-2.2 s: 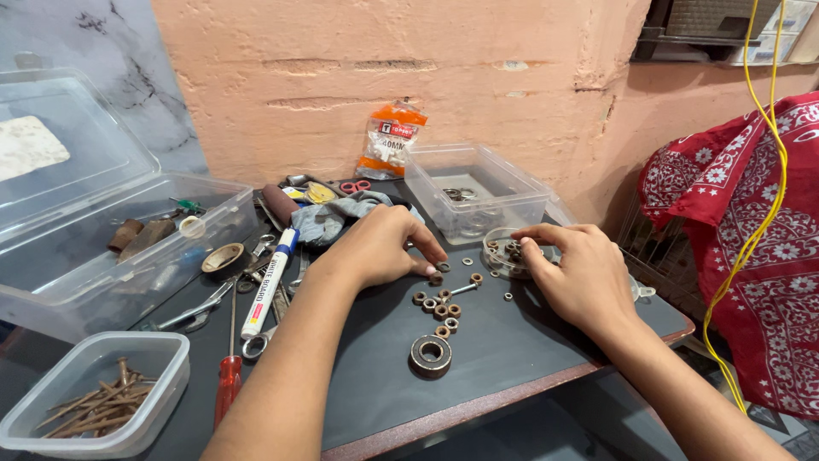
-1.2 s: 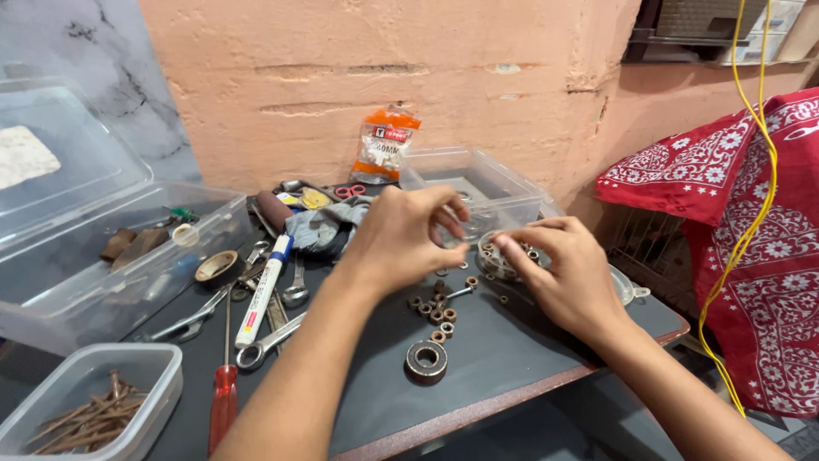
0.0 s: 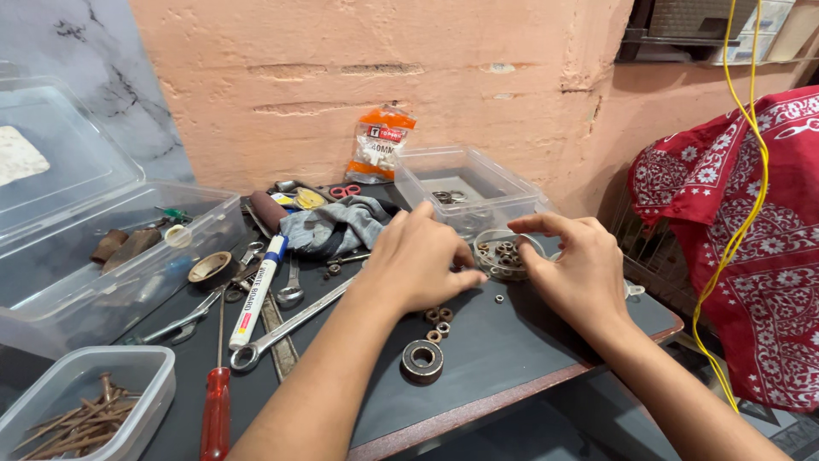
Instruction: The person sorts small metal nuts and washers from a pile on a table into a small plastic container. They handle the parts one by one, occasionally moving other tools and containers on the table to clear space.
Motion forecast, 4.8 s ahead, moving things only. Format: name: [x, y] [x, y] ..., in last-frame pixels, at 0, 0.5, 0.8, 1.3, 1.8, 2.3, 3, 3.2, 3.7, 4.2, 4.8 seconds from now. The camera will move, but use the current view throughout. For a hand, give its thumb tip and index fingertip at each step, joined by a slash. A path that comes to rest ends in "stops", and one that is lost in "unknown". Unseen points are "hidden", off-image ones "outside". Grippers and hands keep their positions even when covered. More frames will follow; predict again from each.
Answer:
rusty hex nut: [476, 261] [483, 244] [482, 244] hidden hidden hidden hidden hidden hidden hidden hidden
left hand: [479, 284]/[468, 266] [488, 253]/[475, 190] [497, 251]/[489, 156] [451, 242]/[457, 227] [440, 277]/[448, 252] [448, 295]/[446, 269] [483, 247]/[463, 217] [466, 216]/[457, 205] [443, 237]/[444, 222] [435, 251]/[443, 239] [439, 295]/[443, 279]
right hand: [523, 246]/[519, 225] [504, 245]/[500, 236] [501, 243]/[501, 241] [534, 217]/[525, 231] [525, 242]/[515, 231] [520, 245]/[513, 234] [487, 266]/[489, 239] [503, 253]/[509, 230] [493, 268]/[484, 245] [493, 267]/[495, 252] [503, 262]/[495, 234]

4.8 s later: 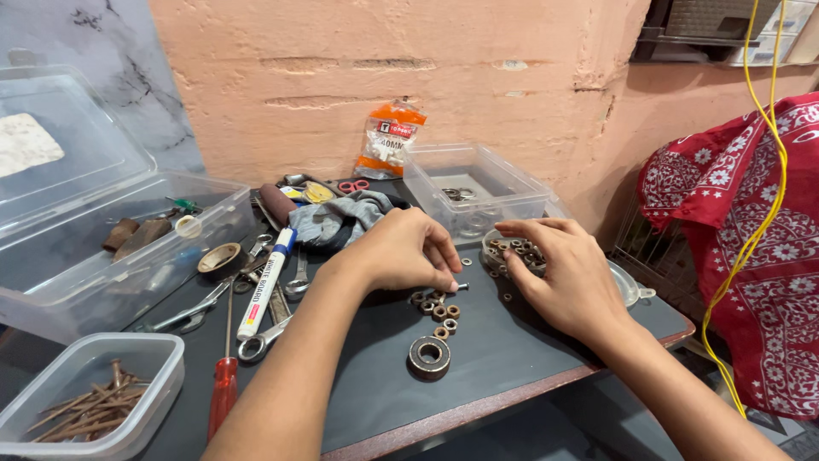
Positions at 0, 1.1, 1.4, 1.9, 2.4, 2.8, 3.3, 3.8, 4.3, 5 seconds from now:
thin silver bolt: [461, 287] [461, 287] [461, 287] [461, 287] [461, 287] [461, 287] [461, 287] [452, 273] hidden hidden
left hand: [444, 289]/[449, 273] [442, 249]/[439, 231] [486, 249]/[455, 231] [467, 227]/[451, 223] [457, 237]/[452, 228] [456, 301]/[463, 268] [444, 324]/[454, 268] [450, 277]/[442, 262] [458, 276]/[453, 268] [463, 256]/[458, 244]
right hand: [509, 257]/[503, 229] [533, 244]/[525, 210] [488, 266]/[486, 231] [532, 221]/[535, 205] [534, 224]/[534, 210] [496, 288]/[479, 268] [500, 277]/[481, 260] [501, 267]/[486, 246] [501, 266]/[486, 244] [528, 240]/[532, 218]

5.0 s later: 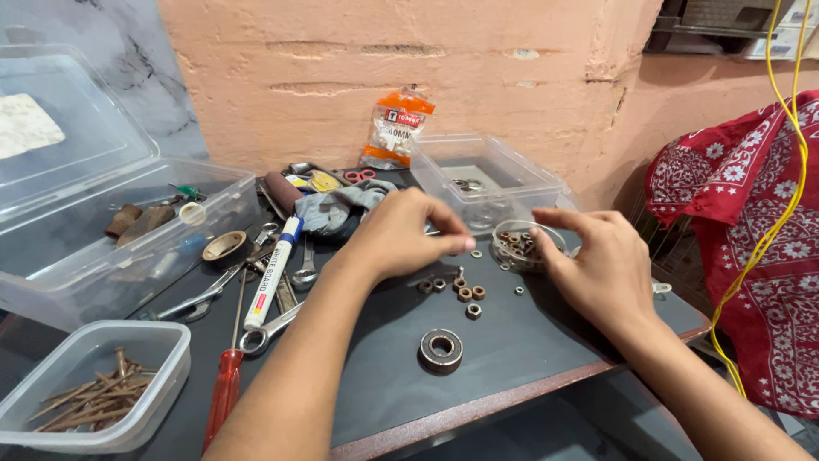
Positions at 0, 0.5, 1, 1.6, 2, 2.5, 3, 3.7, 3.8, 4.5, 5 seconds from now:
dark metal washer: hidden hidden hidden hidden hidden [458, 262] [483, 233] [522, 220] [525, 219] hidden hidden
small silver washer: [476, 254] [476, 254] [476, 254] [476, 254] [476, 254] [476, 254] [476, 254] [476, 254] [476, 254] [494, 242] [507, 234]
left hand: [469, 249]/[464, 237] [466, 261]/[461, 247] [467, 274]/[456, 262] [499, 232]/[502, 241] [453, 241]/[467, 231] [448, 264]/[466, 244] [467, 231]/[473, 178] [458, 224]/[465, 212] [461, 242]/[466, 230] [466, 257]/[473, 238] [499, 228]/[477, 199]
right hand: [536, 234]/[540, 212] [551, 225]/[547, 209] [541, 235]/[528, 214] [512, 251]/[509, 231] [547, 214]/[551, 200] [550, 225]/[540, 205] [505, 260]/[501, 227] [531, 225]/[540, 214] [533, 224]/[544, 215] [539, 235]/[530, 207] [517, 249]/[518, 225]

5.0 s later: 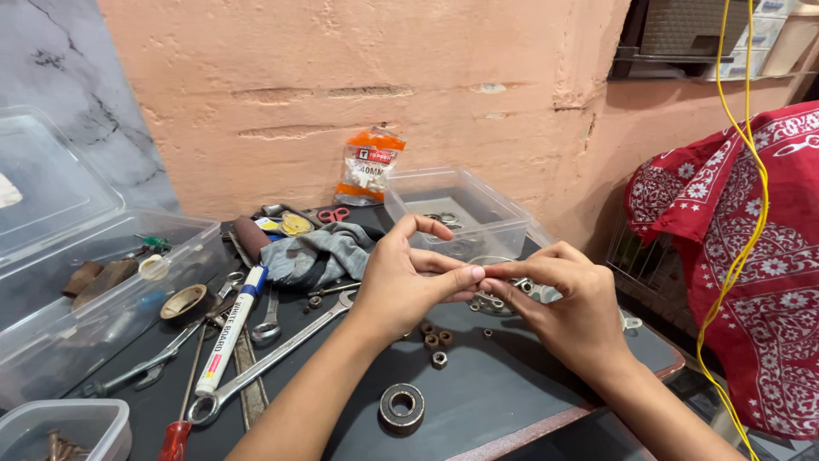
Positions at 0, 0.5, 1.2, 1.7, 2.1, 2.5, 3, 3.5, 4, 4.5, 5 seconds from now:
brown hex nut: [431, 341] [431, 341] [431, 341] [431, 341] [431, 341] [431, 341] [431, 341] [442, 326] [451, 312] [465, 282] [502, 265]
left hand: [471, 267]/[450, 237] [455, 269]/[455, 249] [443, 293]/[447, 269] [470, 318]/[471, 301] [461, 325]/[472, 309] [430, 281]/[439, 272] [411, 290]/[431, 256] [449, 363]/[465, 314] [456, 336]/[450, 302] [462, 293]/[463, 258] [461, 277]/[460, 250]
right hand: [491, 288]/[491, 264] [507, 282]/[516, 275] [487, 345]/[488, 316] [501, 269]/[502, 254] [526, 267]/[503, 248] [482, 309]/[480, 295] [478, 326]/[476, 314] [510, 273]/[513, 262] [499, 284]/[492, 266] [486, 299]/[477, 258] [504, 275]/[506, 254]

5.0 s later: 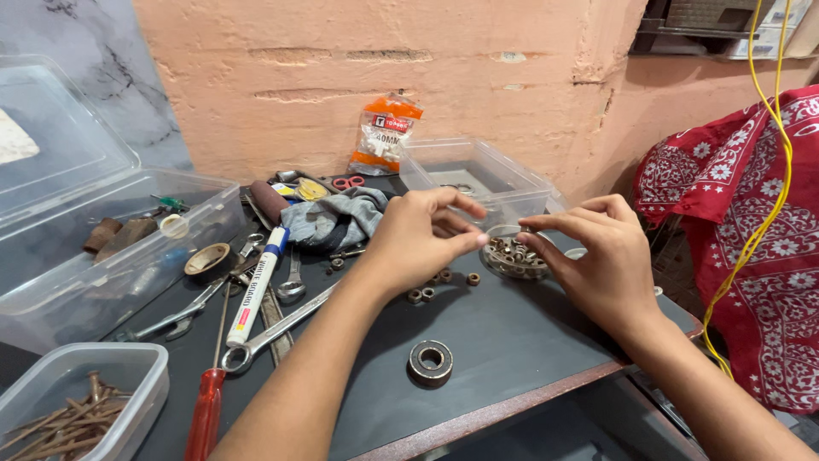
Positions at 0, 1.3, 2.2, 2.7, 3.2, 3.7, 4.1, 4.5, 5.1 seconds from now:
brown hex nut: [444, 274] [444, 274] [444, 274] [444, 274] [442, 271] [508, 263] [517, 240] hidden hidden
grey hex nut: [427, 292] [427, 292] [427, 292] [427, 292] [427, 292] [427, 292] [427, 292] [435, 292] [490, 240]
dark hex nut: [415, 296] [415, 296] [415, 296] [415, 296] [415, 296] [415, 296] [415, 296] [426, 290] [459, 269]
left hand: [483, 242]/[481, 216] [476, 268]/[478, 236] [499, 267]/[497, 206] [475, 251]/[450, 221] [441, 276]/[435, 258] [493, 260]/[486, 212] [497, 273]/[496, 216] [430, 308]/[443, 284] [481, 244]/[488, 220]
right hand: [525, 242]/[527, 220] [530, 239]/[539, 226] [508, 261]/[503, 243] [524, 233]/[532, 220] [534, 234]/[534, 223] [511, 274]/[501, 246] [517, 250]/[522, 234] [531, 246]/[527, 229] [510, 266]/[500, 239]

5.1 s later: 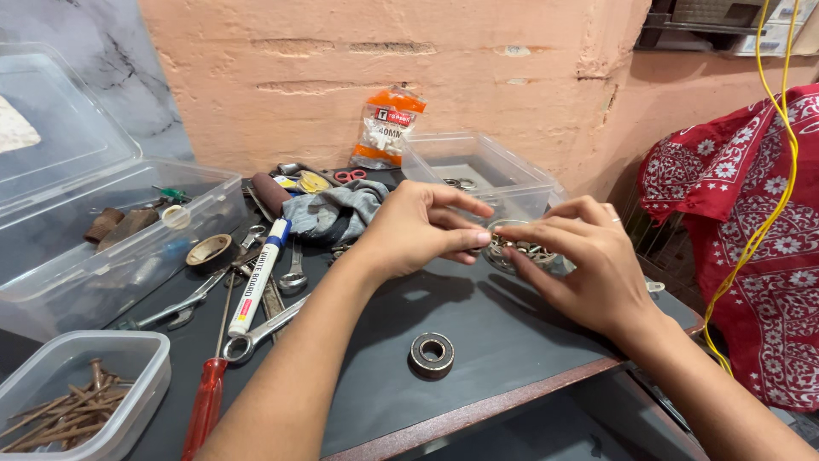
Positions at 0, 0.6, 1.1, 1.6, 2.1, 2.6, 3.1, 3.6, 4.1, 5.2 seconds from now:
dark hex nut: [461, 263] [495, 242] hidden hidden hidden hidden hidden hidden hidden hidden
left hand: [484, 238]/[491, 215] [486, 247]/[483, 196] [478, 250]/[485, 208] [484, 245]/[485, 197] [502, 235]/[489, 194] [472, 229]/[479, 198] [458, 227]/[469, 184] [401, 203]/[411, 183] [238, 248]/[255, 237] [355, 223]/[356, 211]
right hand: [512, 261]/[503, 233] [519, 247]/[513, 227] [538, 238]/[522, 222] [534, 230]/[527, 192] [528, 236]/[528, 212] [516, 262]/[503, 221] [514, 262]/[494, 232] [439, 212]/[425, 187] [399, 251]/[375, 232] [376, 263]/[377, 244]

